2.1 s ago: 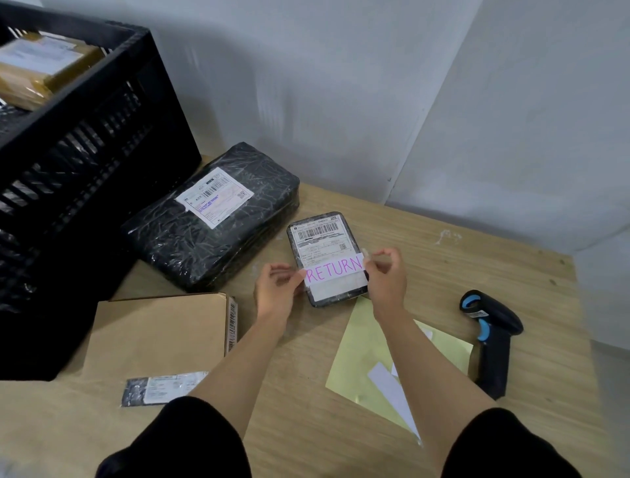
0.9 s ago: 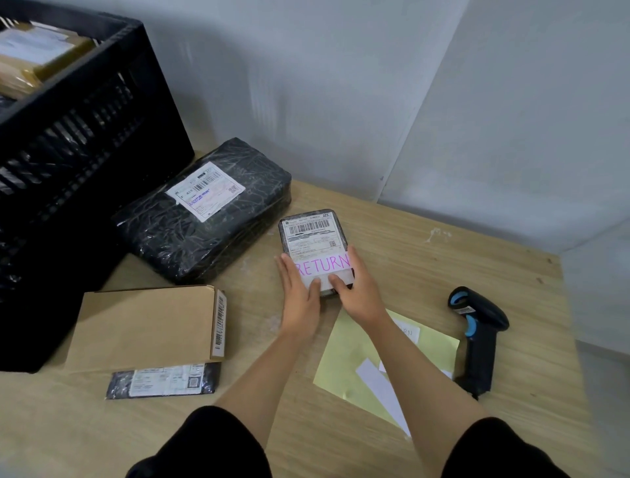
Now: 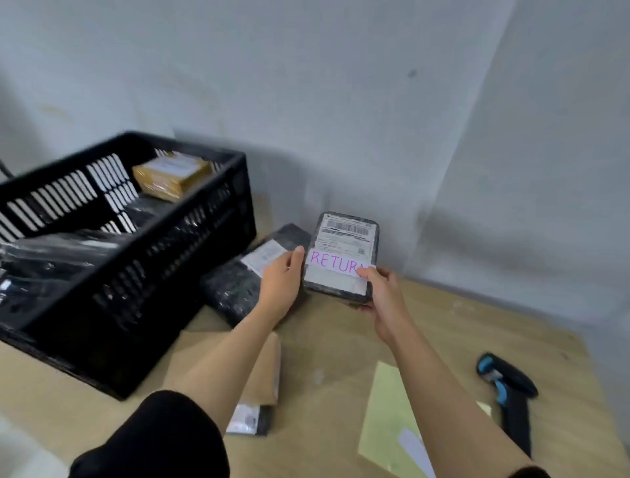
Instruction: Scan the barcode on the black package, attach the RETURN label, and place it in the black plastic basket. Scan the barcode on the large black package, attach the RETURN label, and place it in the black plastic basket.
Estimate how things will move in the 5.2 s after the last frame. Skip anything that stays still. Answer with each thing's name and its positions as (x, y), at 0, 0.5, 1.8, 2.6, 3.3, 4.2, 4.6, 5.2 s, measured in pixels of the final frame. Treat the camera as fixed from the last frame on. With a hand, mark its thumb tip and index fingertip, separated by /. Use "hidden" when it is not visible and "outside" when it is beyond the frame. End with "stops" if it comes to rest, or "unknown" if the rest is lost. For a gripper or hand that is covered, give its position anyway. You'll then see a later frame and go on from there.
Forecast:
small black package: (342, 256) (144, 156) (123, 225) (127, 222) stops
RETURN label: (339, 263) (135, 161) (117, 214) (132, 216) hidden hidden hidden hidden
large black package: (254, 273) (254, 273) (254, 273) (267, 273) (353, 292) stops
black and blue barcode scanner: (512, 397) (512, 397) (512, 397) (512, 397) (512, 397) (506, 393) (493, 366) (465, 379)
yellow backing sheet: (408, 426) (408, 426) (408, 426) (408, 426) (408, 426) (408, 426) (408, 426) (393, 419)
left hand: (298, 247)/(305, 266) (67, 149)/(82, 160) (47, 194)/(31, 172) (235, 282)/(195, 286) (319, 277)/(291, 262) (378, 342)/(367, 306) (376, 340)/(369, 305) (376, 394)/(382, 363)
right hand: (355, 270)/(366, 267) (141, 152)/(164, 159) (97, 217)/(107, 202) (300, 269)/(320, 257) (386, 297)/(422, 305) (490, 382)/(516, 409) (467, 353)/(475, 359) (448, 372)/(451, 372)

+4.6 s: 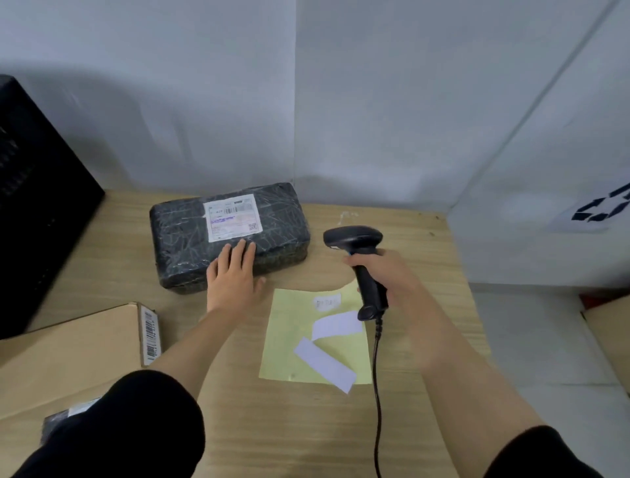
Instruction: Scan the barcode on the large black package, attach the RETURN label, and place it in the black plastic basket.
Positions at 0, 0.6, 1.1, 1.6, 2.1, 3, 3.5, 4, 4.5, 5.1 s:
black and blue barcode scanner: (364, 266) (347, 285) (339, 272) (265, 226) (246, 215) (253, 210) (355, 269) (366, 283) stops
RETURN label: (338, 324) (318, 335) (315, 331) (303, 321) stops
yellow backing sheet: (318, 334) (299, 339) (294, 333) (286, 325) stops
left hand: (263, 275)/(249, 241) (276, 324)/(278, 293) (276, 312)/(277, 289) (213, 263)/(214, 262) (196, 245)/(152, 223) (196, 246)/(155, 223) (223, 242)/(197, 221) (224, 243)/(202, 225) (275, 316)/(265, 289) (270, 327)/(266, 288)
right hand: (342, 261)/(351, 264) (334, 283)/(337, 282) (324, 272)/(327, 273) (253, 232)/(256, 232) (236, 215)/(243, 230) (240, 207)/(249, 217) (351, 262)/(351, 272) (367, 274)/(373, 281) (302, 308)/(304, 297) (302, 308)/(304, 312)

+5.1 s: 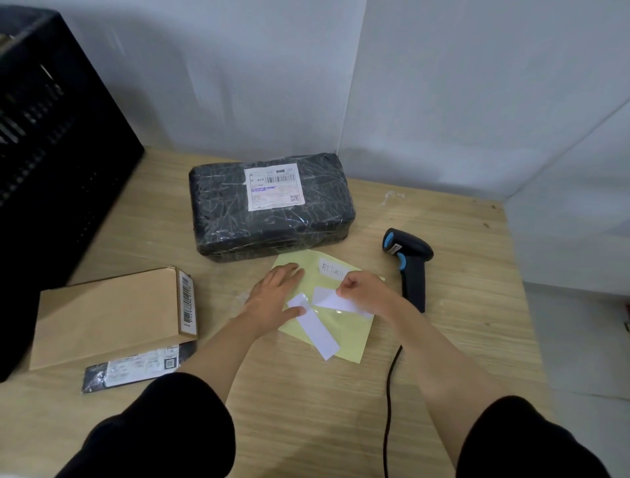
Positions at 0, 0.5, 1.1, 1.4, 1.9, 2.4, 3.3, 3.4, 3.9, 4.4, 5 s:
RETURN label: (342, 302) (343, 301) (355, 275) (365, 288) (373, 283) (370, 279) (342, 276) (342, 275) (330, 284) (323, 285) (282, 198)
left hand: (303, 305)/(302, 265) (303, 308)/(308, 268) (303, 304)/(310, 273) (347, 325)/(318, 270) (346, 337)/(318, 268) (338, 299)/(324, 270) (318, 318)/(292, 312) (316, 317)/(291, 311) (301, 303)/(290, 318) (262, 309)/(293, 302) (262, 170)/(268, 206)
right hand: (338, 290)/(340, 294) (344, 289)/(344, 292) (359, 266)/(360, 273) (369, 274)/(368, 285) (381, 267)/(381, 278) (366, 266)/(369, 267) (342, 269)/(344, 267) (341, 269)/(343, 267) (330, 276)/(331, 273) (324, 278)/(323, 275) (301, 211)/(296, 206)

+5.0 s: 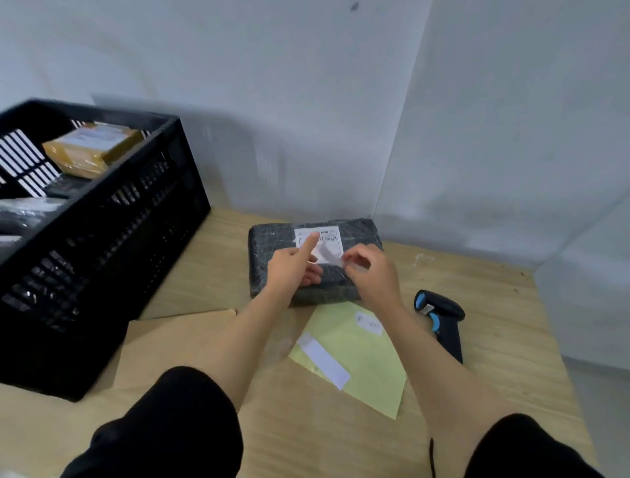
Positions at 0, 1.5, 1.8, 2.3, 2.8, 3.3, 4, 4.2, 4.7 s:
RETURN label: (332, 255) (310, 246) (301, 237) (318, 256) (322, 264) stops
left hand: (318, 232)/(319, 261) (303, 248)/(304, 241) (304, 247)/(297, 245) (294, 257)/(290, 254) (299, 262)/(287, 246) (301, 266)/(282, 246) (288, 267)/(270, 243) (288, 267)/(270, 243) (280, 269)/(271, 244)
right hand: (346, 267)/(342, 262) (317, 237)/(336, 223) (309, 251)/(319, 254) (343, 252)/(342, 255) (347, 258)/(350, 268) (347, 262)/(359, 262) (328, 285)/(331, 266) (334, 278)/(351, 257) (295, 273)/(287, 255)

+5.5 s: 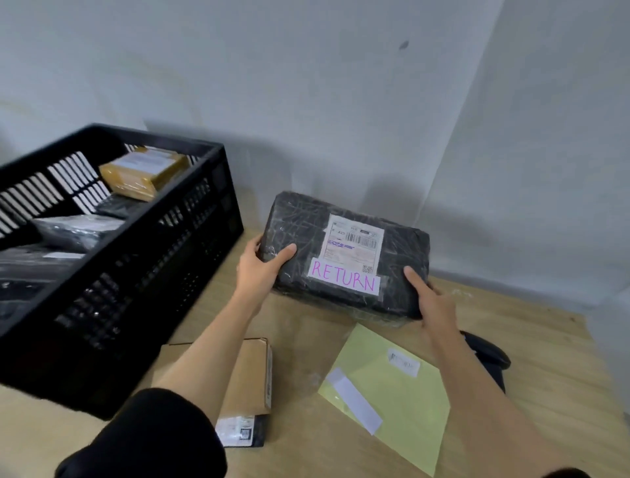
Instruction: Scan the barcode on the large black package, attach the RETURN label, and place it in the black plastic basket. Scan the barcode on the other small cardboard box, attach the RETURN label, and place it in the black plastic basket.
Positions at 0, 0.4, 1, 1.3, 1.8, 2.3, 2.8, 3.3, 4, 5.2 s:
large black package: (345, 258) (265, 238) (173, 187) (179, 191) outside (22, 182) (37, 196) outside outside (132, 146)
RETURN label: (345, 277) (259, 246) (167, 196) (172, 199) outside (11, 180) (29, 192) outside outside outside
left hand: (295, 246)/(270, 236) (158, 198)/(163, 204) (74, 168)/(97, 179) (93, 161)/(106, 166) outside outside outside outside outside (190, 245)/(189, 243)
right hand: (404, 268)/(411, 276) (334, 241)/(342, 249) (265, 167)/(263, 173) (270, 177)/(274, 182) (82, 124)/(133, 140) (86, 159)/(107, 173) (101, 155)/(134, 167) outside (5, 171)/(101, 173) (246, 281)/(253, 276)

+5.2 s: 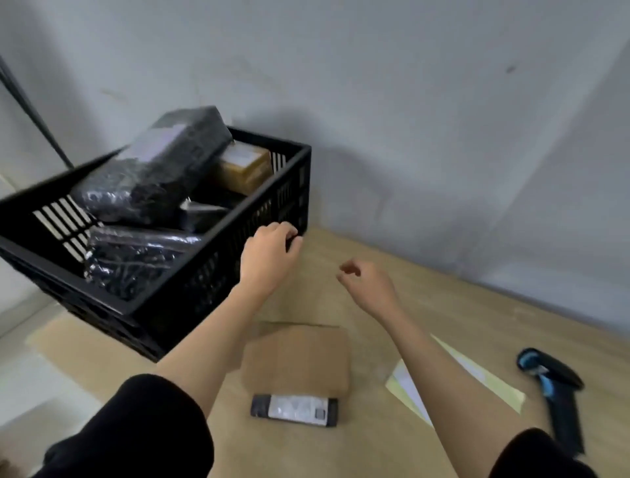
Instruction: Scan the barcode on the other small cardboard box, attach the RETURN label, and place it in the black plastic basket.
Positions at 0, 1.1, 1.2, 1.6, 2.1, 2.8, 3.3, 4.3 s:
black and blue barcode scanner: (557, 396) (557, 396) (557, 396) (557, 396) (557, 396) (557, 396) (545, 382) (489, 342)
small brown cardboard box: (296, 360) (407, 294) (411, 293) (431, 287) (452, 289) (465, 301) (473, 295) (431, 297)
left hand: (299, 234)/(294, 232) (375, 287)/(367, 271) (391, 296)/(381, 272) (411, 308)/(408, 256) (452, 321)/(439, 272) (457, 294)/(436, 302) (453, 277)/(448, 295) (406, 274)/(403, 299)
right hand: (338, 273)/(340, 269) (426, 292)/(447, 285) (429, 289)/(449, 283) (440, 284)/(448, 271) (474, 283)/(469, 306) (528, 331)/(537, 336) (521, 382)/(536, 387) (469, 343)/(473, 345)

